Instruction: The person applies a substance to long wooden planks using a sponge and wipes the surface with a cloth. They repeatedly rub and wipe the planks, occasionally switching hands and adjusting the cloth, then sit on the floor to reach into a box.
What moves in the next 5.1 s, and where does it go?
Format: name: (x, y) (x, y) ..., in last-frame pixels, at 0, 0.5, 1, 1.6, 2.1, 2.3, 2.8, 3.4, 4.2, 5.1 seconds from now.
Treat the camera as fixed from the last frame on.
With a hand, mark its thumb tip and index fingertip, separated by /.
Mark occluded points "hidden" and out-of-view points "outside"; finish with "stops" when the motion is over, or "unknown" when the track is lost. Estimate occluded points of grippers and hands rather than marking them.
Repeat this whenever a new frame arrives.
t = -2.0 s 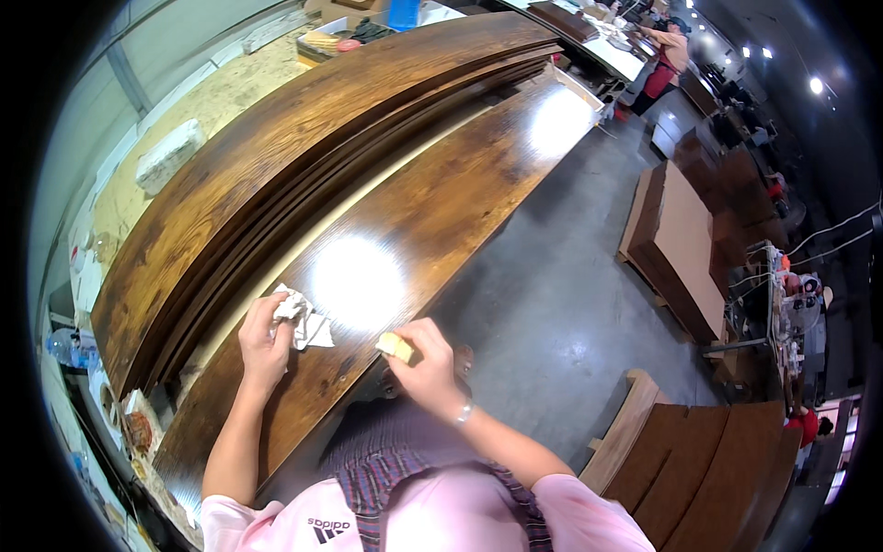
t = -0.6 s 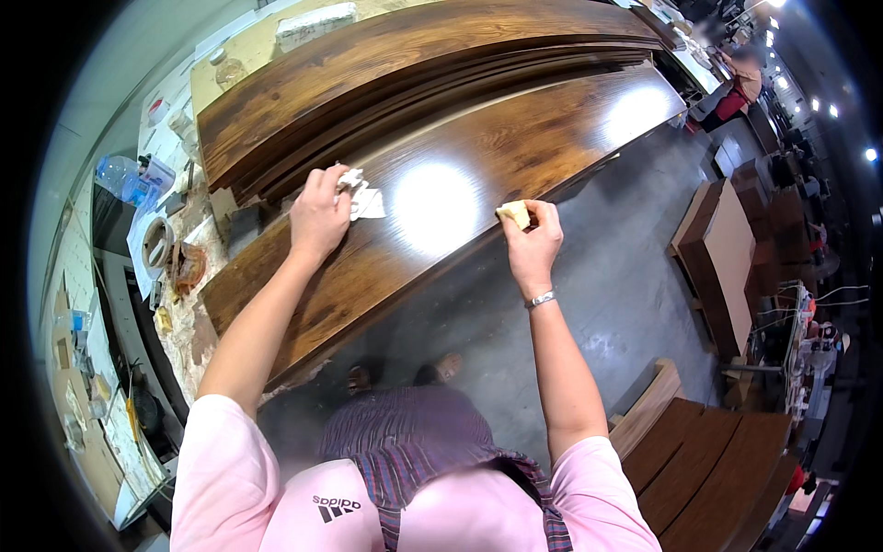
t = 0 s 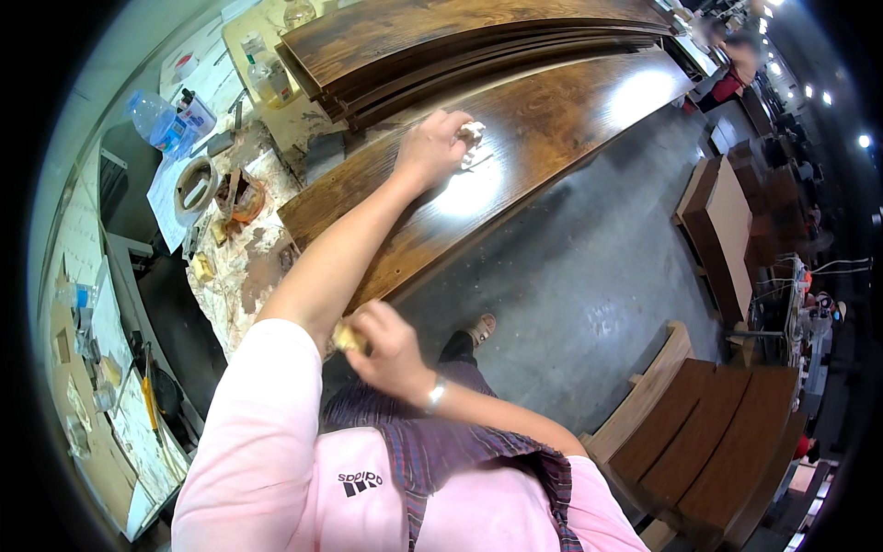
crumpled white wiping cloth: (470, 142) (401, 266) (579, 154) (501, 199) (385, 266) (492, 182) (636, 143) (656, 111) (681, 93) (670, 97)
small yellow sponge: (348, 337) (547, 377) (603, 382) (628, 301) (611, 245) (614, 238) hidden hidden (672, 267) (672, 173)
left hand: (459, 139)/(468, 123) (380, 298)/(400, 257) (564, 170)/(581, 148) (477, 229)/(498, 188) (413, 300)/(393, 258) (514, 221)/(510, 169) (634, 152)/(649, 149) (650, 124)/(661, 114) (676, 102)/(685, 97) (669, 110)/(675, 98)
right hand: (353, 343)/(352, 325) (541, 376)/(553, 372) (598, 380)/(608, 381) (622, 300)/(628, 297) (606, 246)/(610, 239) (609, 239)/(614, 232) (663, 290)/(669, 290) (655, 275)/(658, 277) (671, 265)/(673, 269) (670, 172)/(672, 171)

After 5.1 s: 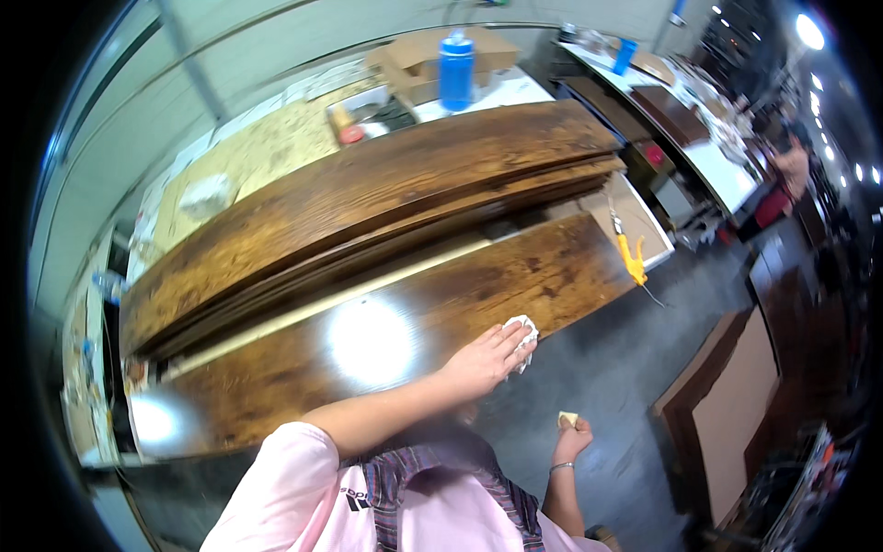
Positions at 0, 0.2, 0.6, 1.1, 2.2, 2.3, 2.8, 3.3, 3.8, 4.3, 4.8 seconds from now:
crumpled white wiping cloth: (521, 338) (430, 374) (203, 454) (216, 420) (181, 378) (198, 375) (218, 365) (219, 397) (251, 382) (249, 392) (145, 394)
small yellow sponge: (567, 420) (582, 382) (557, 347) (439, 340) (391, 359) (393, 361) (380, 359) (283, 388) (177, 453) (152, 437) (159, 446)
left hand: (504, 367)/(531, 341) (422, 405)/(440, 376) (205, 457)/(196, 443) (226, 428)/(218, 412) (185, 381)/(177, 363) (204, 382)/(194, 362) (227, 373)/(217, 350) (280, 428)/(235, 398) (185, 456)/(168, 453) (156, 435)/(153, 436) (182, 478)/(179, 476)
right hand: (563, 419)/(569, 417) (579, 381)/(587, 378) (548, 349)/(558, 343) (425, 354)/(426, 342) (379, 367)/(379, 353) (380, 369)/(381, 355) (368, 365)/(370, 354) (275, 407)/(267, 386) (267, 389)/(246, 356) (262, 404)/(245, 379) (148, 385)/(135, 378)

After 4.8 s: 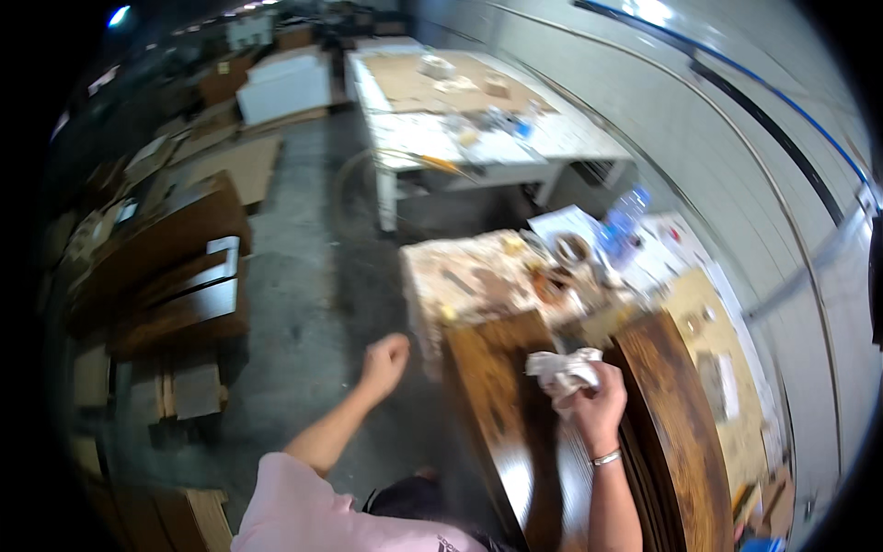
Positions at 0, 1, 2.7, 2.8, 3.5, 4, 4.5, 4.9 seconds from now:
left hand: (402, 349)/(404, 343) outside outside outside outside outside outside outside
right hand: (580, 389)/(590, 362) outside outside outside outside outside outside outside

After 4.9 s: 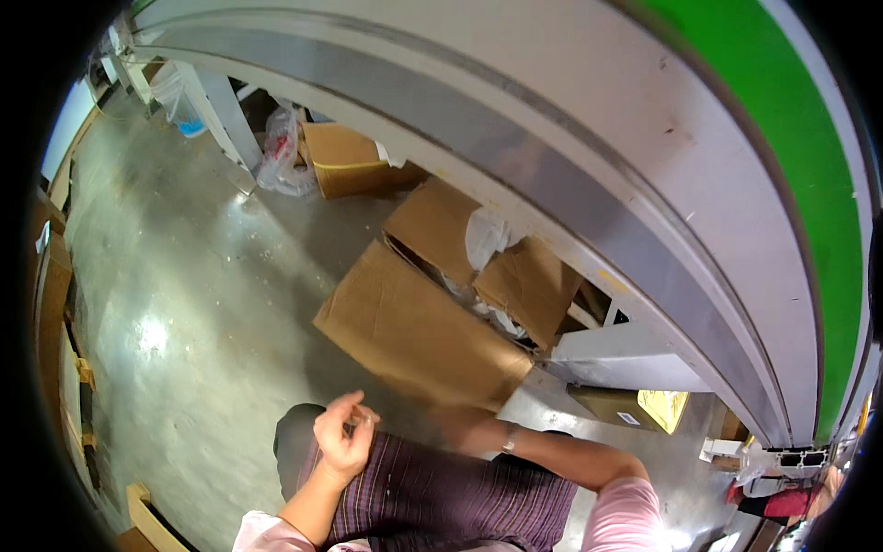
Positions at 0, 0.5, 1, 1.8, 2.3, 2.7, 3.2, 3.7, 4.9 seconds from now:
large brown cardboard box with flaps: (441, 293) (462, 281) stops
loose white rag fabric: (494, 315) (494, 315) (494, 315) (497, 299) (495, 302) (495, 295) (514, 301) (511, 303) (505, 299)
left hand: (365, 414)/(363, 395) (371, 412)/(373, 397) (382, 413)/(386, 400) (383, 419)/(383, 406) (384, 428)/(384, 412) (388, 438)/(390, 419) (383, 441)/(384, 422) (388, 448)/(386, 427) (393, 453)/(389, 429)
right hand: (443, 429)/(433, 419) (480, 302)/(479, 293) (547, 320)/(548, 318) (516, 318)/(510, 315) (498, 325)/(507, 299) (527, 296)/(527, 292) (560, 280)/(563, 265) (511, 327)/(515, 316) (499, 304)/(502, 291)

